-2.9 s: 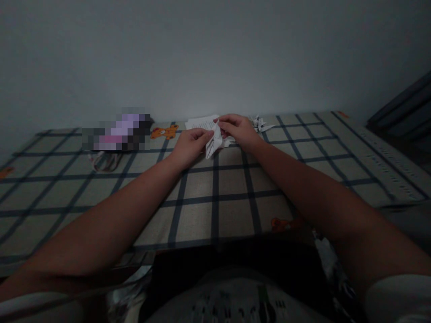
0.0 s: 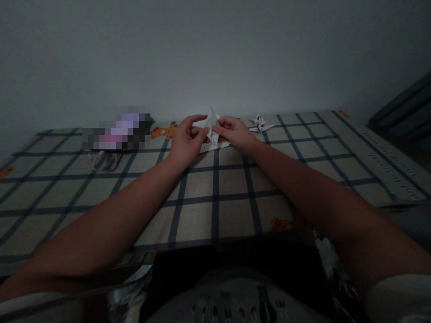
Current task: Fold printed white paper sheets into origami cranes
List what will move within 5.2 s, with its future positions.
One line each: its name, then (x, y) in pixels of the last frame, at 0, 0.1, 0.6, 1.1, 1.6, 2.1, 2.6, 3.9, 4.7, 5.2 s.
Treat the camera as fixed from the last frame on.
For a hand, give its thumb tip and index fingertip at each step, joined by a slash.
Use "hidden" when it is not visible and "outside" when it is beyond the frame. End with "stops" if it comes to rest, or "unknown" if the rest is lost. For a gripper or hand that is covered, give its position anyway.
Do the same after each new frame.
partly folded white paper crane: (212, 130) (214, 131) (215, 131) (217, 128) (217, 126) (215, 131) (210, 130) (207, 128) stops
left hand: (212, 129)/(207, 119) (213, 129)/(207, 118) (213, 130)/(207, 116) (217, 132)/(208, 117) (217, 135)/(211, 116) (215, 132)/(212, 119) (210, 127)/(206, 119) (209, 126)/(205, 129) stops
right hand: (208, 126)/(217, 128) (207, 126)/(216, 130) (210, 126)/(215, 129) (211, 122)/(215, 126) (215, 118)/(219, 123) (210, 126)/(215, 129) (211, 129)/(210, 117) (206, 130)/(215, 139) (205, 136)/(213, 145) (207, 123)/(214, 139)

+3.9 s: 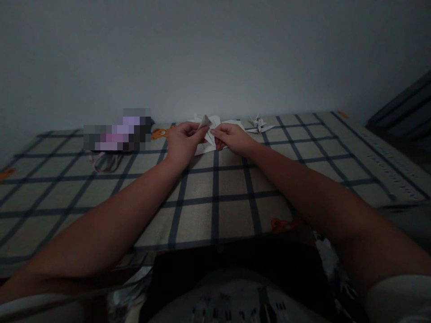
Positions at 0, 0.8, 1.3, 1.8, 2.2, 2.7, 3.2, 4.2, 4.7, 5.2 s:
partly folded white paper crane: (207, 129) (204, 126) (205, 128) (211, 131) (212, 136) (213, 139) (213, 137) (211, 131) (210, 132) (207, 134)
left hand: (209, 128)/(205, 130) (207, 126)/(202, 131) (207, 123)/(203, 129) (209, 126)/(203, 117) (211, 133)/(203, 118) (214, 137)/(206, 118) (214, 133)/(208, 143) (216, 133)/(208, 142) (211, 128)/(208, 137) (208, 129)/(207, 133)
right hand: (206, 131)/(215, 141) (204, 137)/(213, 146) (207, 124)/(214, 140) (212, 125)/(219, 125) (213, 130)/(214, 120) (211, 128)/(215, 131) (213, 122)/(220, 129) (212, 127)/(217, 126) (212, 130)/(214, 118) (212, 137)/(208, 134)

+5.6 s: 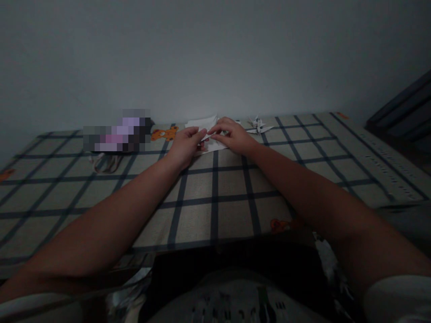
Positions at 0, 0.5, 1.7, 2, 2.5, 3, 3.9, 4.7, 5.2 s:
left hand: (210, 131)/(207, 136) (213, 134)/(209, 135) (212, 136)/(212, 136) (212, 138)/(212, 138) (207, 133)/(207, 132) (213, 137)/(214, 132) stops
right hand: (211, 137)/(208, 135) (212, 135)/(210, 134) (214, 133)/(214, 134) (215, 134)/(214, 134) (211, 133)/(212, 133) (214, 135)/(214, 135) (215, 132)/(216, 128) (214, 128)/(216, 125) (215, 129)/(218, 120)

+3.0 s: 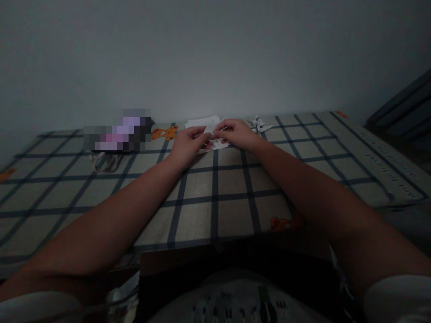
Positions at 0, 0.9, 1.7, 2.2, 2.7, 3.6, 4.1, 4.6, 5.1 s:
left hand: (213, 136)/(214, 131) (215, 138)/(214, 133) (213, 138)/(213, 133) (216, 135)/(211, 134) (217, 136)/(212, 133) (216, 143)/(213, 132) (209, 132)/(201, 117) (211, 129)/(205, 125) (207, 122)/(204, 126)
right hand: (214, 134)/(214, 134) (215, 131)/(216, 127) (214, 127)/(216, 124) (215, 128)/(218, 119) (216, 132)/(216, 108) (215, 132)/(214, 114) (214, 135)/(213, 130) (213, 136)/(220, 138) (211, 136)/(220, 139)

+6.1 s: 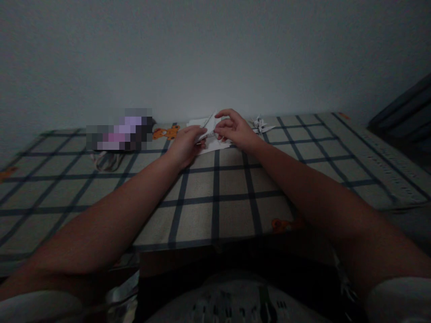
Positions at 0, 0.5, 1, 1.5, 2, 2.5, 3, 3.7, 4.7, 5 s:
partly folded white paper crane: (209, 128) (208, 134) (209, 134) (212, 138) (210, 134) (211, 134) (208, 134) (210, 134) stops
left hand: (209, 131)/(204, 133) (210, 127)/(208, 133) (211, 130)/(203, 140) (215, 137)/(212, 143) (214, 135)/(210, 140) (212, 137)/(208, 140) (217, 138)/(211, 141) (214, 138)/(212, 142) (213, 137)/(213, 138) (216, 139)/(215, 142)
right hand: (214, 132)/(215, 120) (214, 136)/(211, 134) (214, 136)/(212, 133) (217, 138)/(217, 139) (218, 136)/(217, 135) (216, 136)/(215, 136) (215, 135)/(216, 134) (218, 135)/(218, 135) (218, 136)/(217, 133) (219, 138)/(217, 127)

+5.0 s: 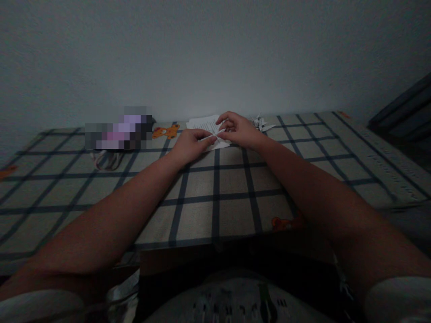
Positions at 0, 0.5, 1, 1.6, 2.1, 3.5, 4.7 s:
partly folded white paper crane: (213, 134) (214, 133) (213, 134) (214, 135) (214, 137) (214, 144) (216, 133)
left hand: (216, 138)/(215, 141) (215, 138)/(214, 142) (215, 133)/(215, 136) (216, 132)/(215, 136) (217, 134)/(214, 135) (218, 142)/(215, 143) (216, 134)/(213, 126)
right hand: (219, 137)/(217, 126) (218, 133)/(217, 128) (216, 126)/(217, 122) (214, 130)/(217, 132) (215, 135)/(218, 139) (214, 127)/(222, 135) (215, 132)/(222, 136)

